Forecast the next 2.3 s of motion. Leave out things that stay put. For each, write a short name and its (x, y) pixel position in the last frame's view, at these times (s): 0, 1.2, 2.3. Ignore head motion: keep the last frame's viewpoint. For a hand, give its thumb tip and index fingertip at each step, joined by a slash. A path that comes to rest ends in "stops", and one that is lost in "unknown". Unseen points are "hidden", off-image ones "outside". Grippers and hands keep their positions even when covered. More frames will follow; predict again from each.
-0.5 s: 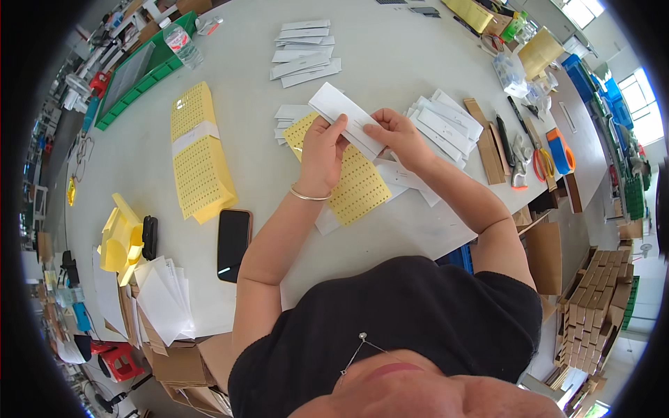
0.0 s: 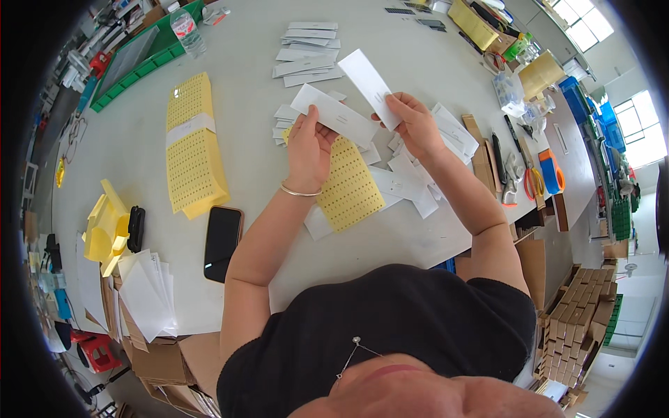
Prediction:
white paper sleeve: (334, 115) (316, 107) (316, 107)
white paper sleeve: (371, 89) (320, 83) (320, 82)
left hand: (313, 107)/(326, 103) (312, 126)/(308, 122) (321, 123)/(317, 123)
right hand: (390, 95)/(381, 100) (334, 84)/(331, 78) (327, 82)/(328, 74)

